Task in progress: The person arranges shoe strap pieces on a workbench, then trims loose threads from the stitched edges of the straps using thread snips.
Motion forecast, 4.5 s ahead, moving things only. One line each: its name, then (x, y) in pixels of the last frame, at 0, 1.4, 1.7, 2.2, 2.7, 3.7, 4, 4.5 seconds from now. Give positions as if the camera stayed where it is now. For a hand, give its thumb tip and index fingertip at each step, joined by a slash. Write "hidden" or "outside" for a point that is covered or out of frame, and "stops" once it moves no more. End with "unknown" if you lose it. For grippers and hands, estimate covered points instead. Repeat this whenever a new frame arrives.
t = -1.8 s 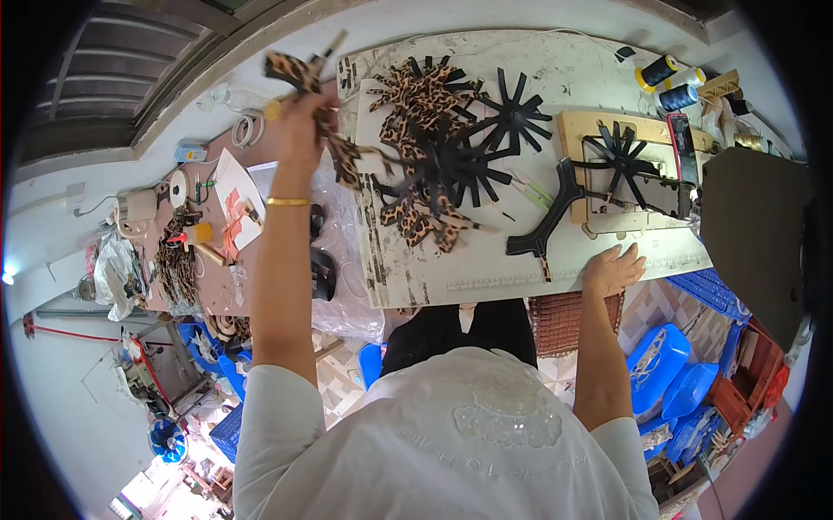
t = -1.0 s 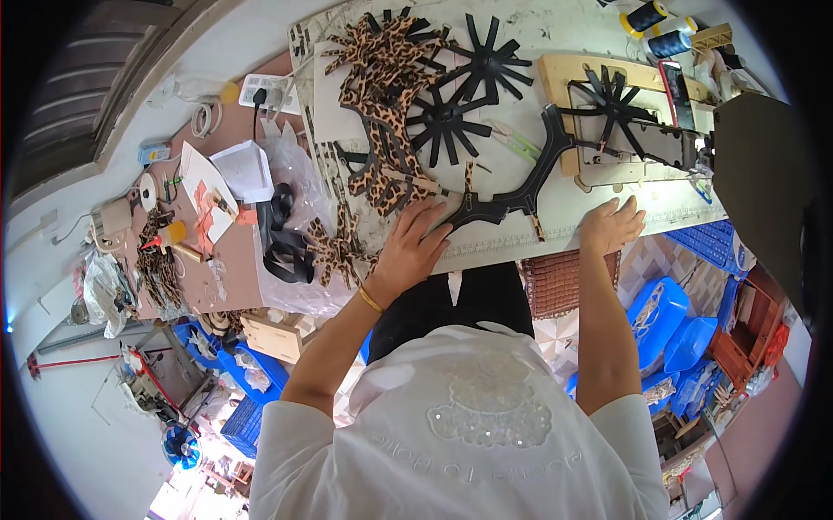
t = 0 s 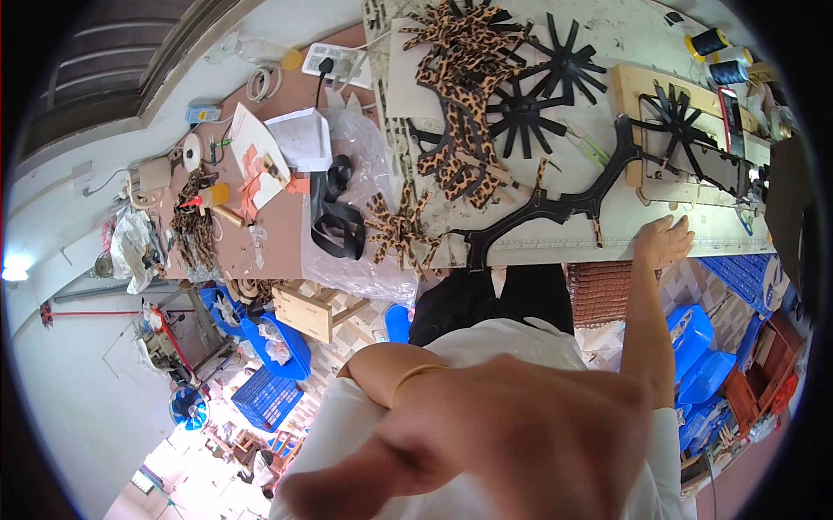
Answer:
bunch of leopard and black shoe straps: (466, 91) (470, 61) (464, 47) (441, 41) (386, 16) (340, 3) (137, 45) (141, 173)
black and leopard shoe strap piece: (521, 214) (521, 214) (521, 214) (521, 214) (461, 127) (391, 87) (270, 53) (434, 67)
left hand: (397, 446)/(616, 501) (467, 110)/(426, 75) (429, 66)/(412, 44) (418, 52)/(393, 18) outside outside unknown
right hand: (667, 217)/(684, 218) (666, 220)/(684, 222) (662, 220)/(681, 221) (662, 220)/(681, 220) (661, 218)/(679, 218) (373, 121)/(389, 122) (313, 92)/(354, 80) (461, 70)/(437, 30)

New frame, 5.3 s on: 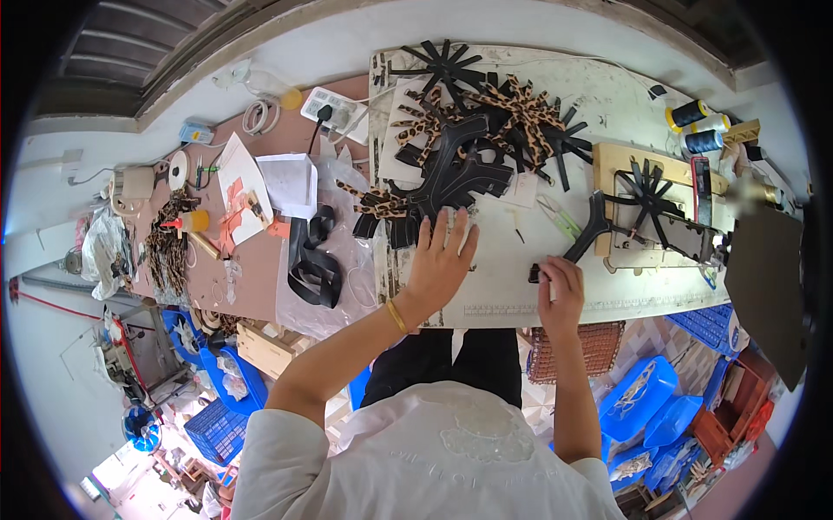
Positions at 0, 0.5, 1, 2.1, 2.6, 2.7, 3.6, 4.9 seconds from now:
green thread snips: (560, 217) (560, 209) (618, 213) (508, 268) (513, 265) (528, 272) (461, 301) (458, 303)
black stitched strap piece with leopard tabs: (419, 205) (426, 204) (388, 114) (470, 281) (475, 277) (476, 276) (484, 269) (486, 267)
left hand: (458, 253)/(472, 229) (428, 251)/(428, 223) (374, 152)/(376, 121) (448, 335)/(444, 321) (445, 327)/(440, 310) (445, 327)/(440, 309) (456, 326)/(446, 301) (451, 327)/(444, 303)
right hand: (545, 277)/(543, 267) (571, 224)/(575, 211) (630, 219)/(618, 206) (518, 264)/(513, 246) (520, 258)/(517, 241) (525, 258)/(526, 239) (470, 303)/(472, 283) (465, 306)/(469, 290)

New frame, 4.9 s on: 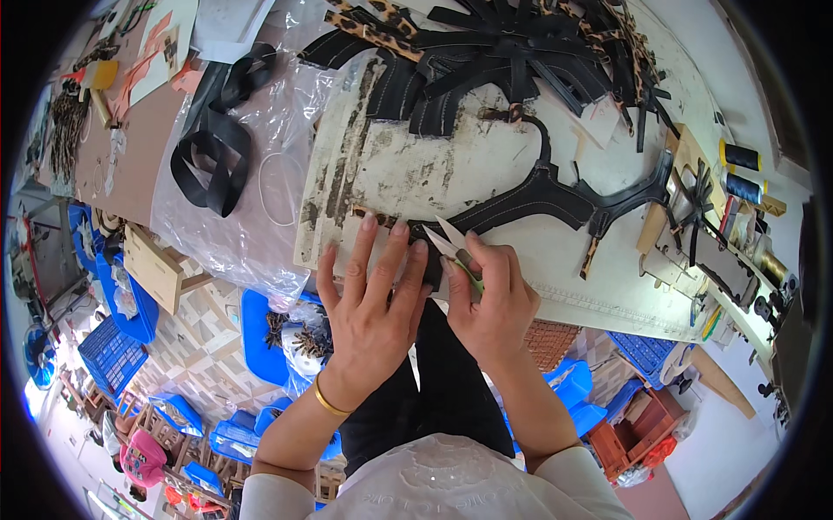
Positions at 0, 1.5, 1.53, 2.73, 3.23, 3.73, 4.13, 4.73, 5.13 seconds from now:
green thread snips: (458, 256) (462, 249) (462, 249) (451, 223) (448, 221) (448, 229) (447, 230) (449, 232) (445, 237)
black stitched strap piece with leopard tabs: (501, 208) (504, 211) (504, 211) (484, 201) stops
right hand: (451, 260)/(467, 237) (457, 258)/(463, 233) (457, 257)/(463, 233) (455, 234)/(450, 197) (460, 233)/(452, 200) (452, 236)/(447, 212) (453, 240)/(447, 213) (445, 240)/(444, 223) (449, 245)/(443, 222)

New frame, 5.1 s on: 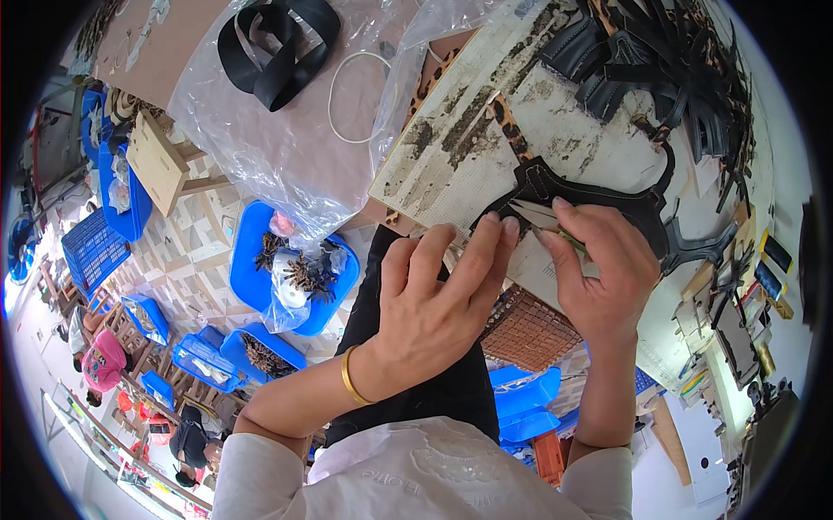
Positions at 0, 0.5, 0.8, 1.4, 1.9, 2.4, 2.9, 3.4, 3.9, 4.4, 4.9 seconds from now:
green thread snips: (549, 221) (551, 227) (539, 230) (539, 229) (528, 237) (527, 235) (522, 244) (522, 240) (545, 252) (536, 246) (548, 242)
left hand: (472, 274)/(504, 230) (475, 281)/(503, 238) (471, 291)/(498, 246) (468, 293)/(498, 251) (465, 290)/(493, 251) (466, 292)/(495, 255) (460, 294)/(489, 253) (461, 292)/(492, 255) (460, 288)/(489, 251) (470, 287)/(496, 250) (462, 293)/(494, 252)
right hand: (547, 230)/(557, 206) (540, 232)/(551, 212) (539, 235)/(549, 213) (538, 238)/(547, 215) (531, 244)/(540, 219) (529, 246)/(539, 222) (527, 252)/(534, 228) (529, 249)/(533, 222) (545, 258)/(557, 234) (545, 260)/(552, 233) (547, 249)/(560, 229)

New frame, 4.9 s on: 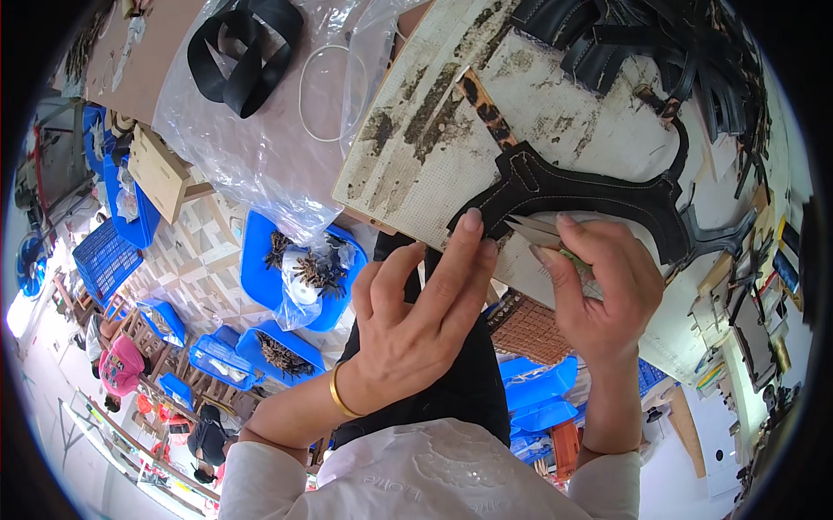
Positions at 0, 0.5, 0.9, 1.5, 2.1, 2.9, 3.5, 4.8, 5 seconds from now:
green thread snips: (544, 237) (543, 234) (554, 242) (555, 228) (548, 221) (563, 224) (564, 233) (582, 226) (575, 223)
black stitched strap piece with leopard tabs: (590, 192) (591, 190) (591, 193) (591, 193) (590, 190) (592, 192) (587, 190) (597, 177) (599, 177)
left hand: (456, 293)/(485, 249) (465, 291)/(490, 241) (471, 288)/(490, 241) (475, 289)/(488, 242) (477, 288)/(490, 241) (483, 274)/(503, 222) (483, 273)/(506, 222) (501, 253)/(521, 201) (497, 250)/(520, 202)
right hand: (544, 245)/(557, 222) (544, 244)/(555, 216) (541, 244)/(553, 222) (554, 236)/(568, 211) (558, 236)/(568, 208) (561, 233)/(578, 212) (548, 236)/(567, 226) (568, 226)/(590, 213) (562, 223)/(584, 211)

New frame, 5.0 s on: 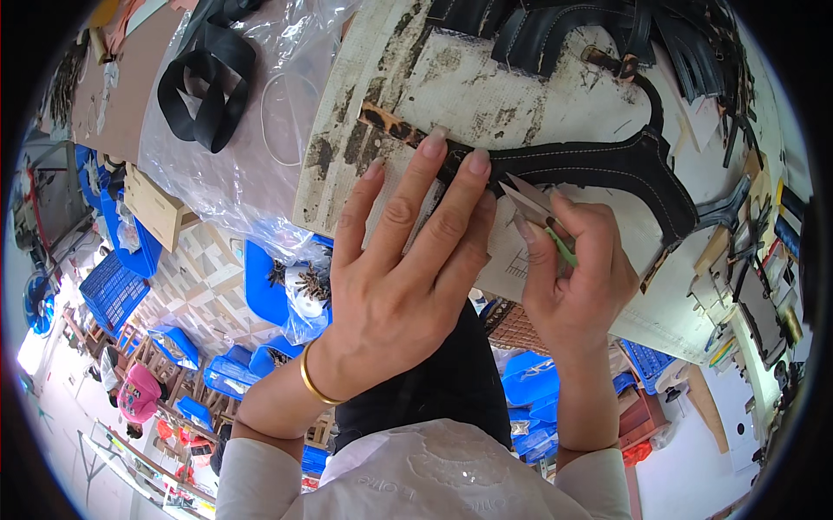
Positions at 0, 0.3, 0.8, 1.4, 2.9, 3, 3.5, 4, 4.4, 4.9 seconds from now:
green thread snips: (543, 216) (555, 220) (557, 213) (576, 217) (585, 209) (586, 209) (582, 213) (598, 210) (601, 210) (593, 208)
left hand: (464, 252)/(478, 202) (454, 238)/(484, 199) (454, 234)/(491, 195) (460, 230)/(500, 189) (480, 237)/(520, 186) (482, 239)/(518, 188) (488, 237)/(513, 194) (490, 239)/(526, 186) (501, 235)/(535, 188) (503, 236)/(536, 188)
right hand: (528, 218)/(551, 202) (539, 224)/(560, 208) (547, 220)/(565, 197) (558, 218)/(580, 207) (572, 211)/(596, 189) (574, 212)/(597, 190) (567, 213)/(588, 194) (584, 209)/(607, 193) (585, 208)/(607, 195) (584, 207)/(601, 191)

